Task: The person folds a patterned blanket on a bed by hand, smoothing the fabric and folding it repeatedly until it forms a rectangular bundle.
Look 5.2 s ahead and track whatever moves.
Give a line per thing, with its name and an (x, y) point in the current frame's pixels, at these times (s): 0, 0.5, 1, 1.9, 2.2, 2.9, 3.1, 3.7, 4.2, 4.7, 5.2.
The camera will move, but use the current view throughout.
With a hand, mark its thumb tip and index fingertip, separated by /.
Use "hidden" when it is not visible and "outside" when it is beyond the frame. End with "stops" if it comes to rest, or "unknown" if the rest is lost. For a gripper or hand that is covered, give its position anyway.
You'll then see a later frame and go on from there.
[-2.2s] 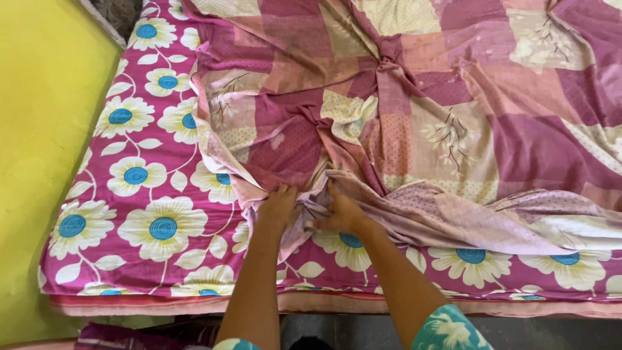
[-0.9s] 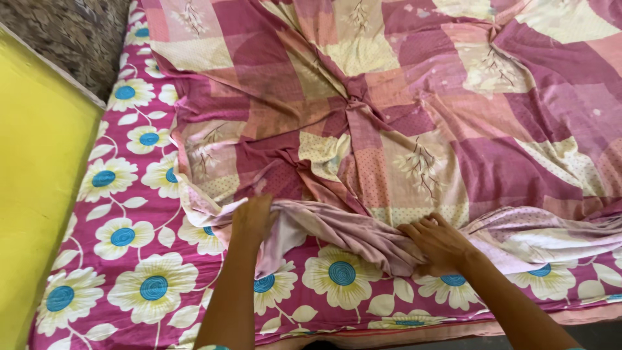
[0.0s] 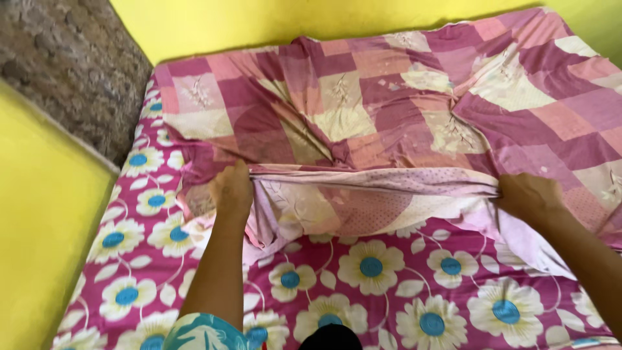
pink patchwork blanket: (398, 136) (356, 91) (345, 66) (388, 26) (377, 21) (343, 49) (340, 57) (328, 64) (327, 86) (311, 89) (309, 84)
left hand: (241, 173)/(240, 172) (226, 104)/(225, 101) (223, 61)/(216, 59) (245, 41)/(240, 38) (245, 25)/(236, 28) (240, 38)/(240, 40) (247, 38)/(245, 40) (270, 53)/(264, 31) (271, 105)/(264, 89) (270, 100)/(261, 89) (269, 107)/(260, 92)
right hand: (494, 196)/(506, 197) (450, 103)/(455, 102) (473, 60)/(478, 55) outside outside (411, 23)/(410, 30) (406, 27)/(409, 32) (363, 43)/(381, 24) (326, 87)/(333, 84) (303, 89)/(314, 67) (303, 85)/(313, 63)

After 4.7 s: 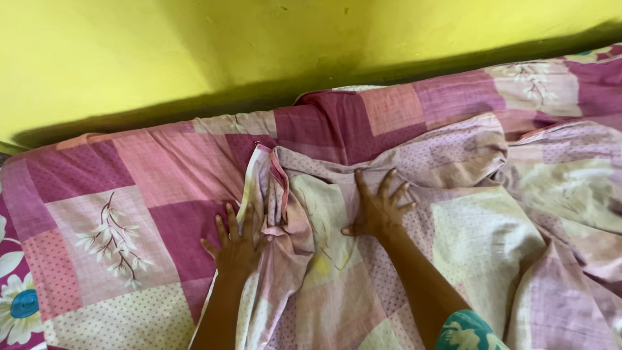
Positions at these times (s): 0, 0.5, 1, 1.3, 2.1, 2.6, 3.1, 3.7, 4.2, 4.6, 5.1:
pink patchwork blanket: (355, 224) (349, 205) (341, 209) (336, 212) (294, 225) (288, 220) (273, 216) (279, 220) (285, 218) stops
left hand: (270, 237)/(249, 207) (269, 238)/(248, 207) (272, 235)/(247, 205) (273, 236)/(247, 205) (265, 241)/(245, 206) (236, 251)/(232, 217) (51, 184)/outside (26, 176)/(20, 178) (91, 168)/(94, 175) (98, 188)/(81, 193) (85, 151)/(69, 156)
right hand: (341, 235)/(359, 170) (341, 230)/(358, 161) (342, 232)/(359, 163) (341, 234)/(357, 165) (209, 218)/(248, 175) (226, 196)/(251, 171) (201, 230)/(244, 170) stops

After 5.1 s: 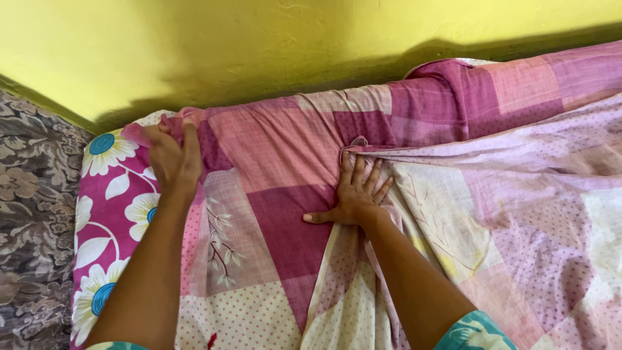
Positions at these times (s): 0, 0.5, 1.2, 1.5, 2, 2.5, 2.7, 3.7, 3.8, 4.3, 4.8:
pink patchwork blanket: (413, 204) (418, 204) (425, 208) (427, 205) (434, 205) (440, 202) (445, 204) (464, 200) (463, 198) (461, 199) (469, 180)
left hand: (188, 126)/(170, 131) (227, 163)/(216, 158) (241, 163)/(218, 160) (239, 162)/(240, 162) (265, 161)/(261, 163) (282, 136)/(252, 123) (270, 140)/(257, 126) (321, 194)/(315, 167) stops
right hand: (307, 223)/(349, 153) (306, 222)/(349, 153) (307, 223)/(351, 154) (306, 224)/(349, 153) (305, 223)/(349, 153) (305, 222)/(348, 152) (305, 221)/(349, 152) (326, 212)/(355, 164) (325, 211)/(354, 162) (344, 196)/(357, 163) (378, 126)/(372, 87)

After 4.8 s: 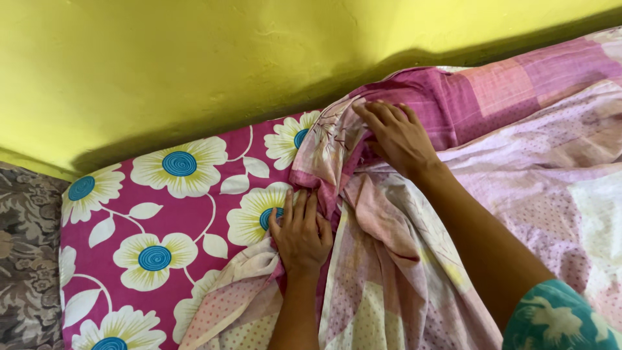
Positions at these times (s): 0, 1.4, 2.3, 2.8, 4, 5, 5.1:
pink patchwork blanket: (466, 190) (484, 260) (552, 267) outside outside outside outside
left hand: (319, 216)/(312, 191) (320, 217)/(314, 191) (341, 207)/(334, 198) (531, 167)/(541, 129) (589, 110)/(610, 83) stops
right hand: (370, 143)/(361, 106) (437, 214)/(449, 183) (546, 193)/(579, 164) (578, 169)/(594, 135) outside outside outside

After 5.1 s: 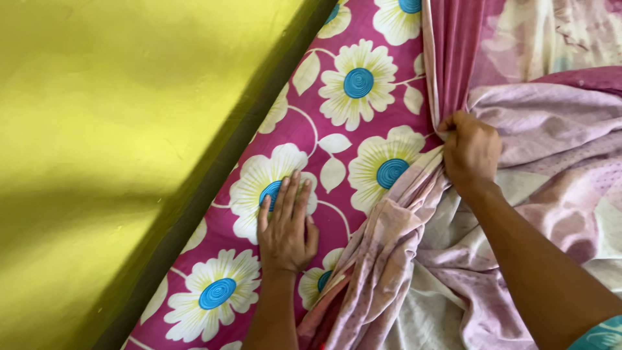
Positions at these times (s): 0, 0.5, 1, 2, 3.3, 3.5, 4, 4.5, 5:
pink patchwork blanket: (510, 180) (552, 132) (579, 102) (621, 26) outside outside outside outside outside
left hand: (307, 219)/(304, 178) (308, 217)/(306, 177) (326, 181)/(317, 153) (423, 29)/outside (420, 32)/outside (419, 33)/outside stops
right hand: (453, 128)/(444, 128) (445, 137)/(445, 97) (460, 126)/(459, 86) (458, 125)/(463, 85) outside outside outside outside outside

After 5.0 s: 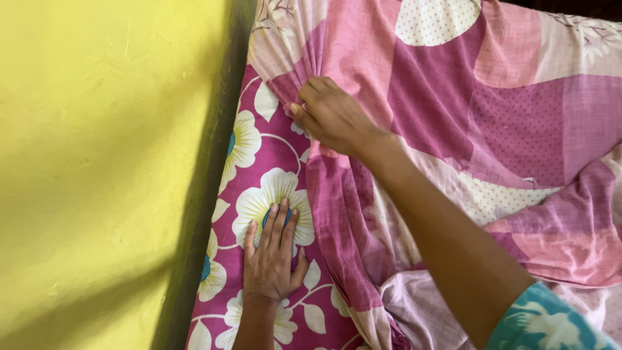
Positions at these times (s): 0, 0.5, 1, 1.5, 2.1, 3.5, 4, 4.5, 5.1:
pink patchwork blanket: (462, 170) (468, 167) (481, 175) (489, 188) (496, 192) (503, 198) (515, 202) (514, 204) (526, 208)
right hand: (291, 110)/(306, 109) (331, 123)/(346, 133) (371, 165)/(367, 155) (411, 146)/(410, 145) (398, 165)/(415, 152) (428, 145)/(433, 143) (414, 186)/(428, 189) (424, 198)/(423, 183) (447, 222)/(450, 211)

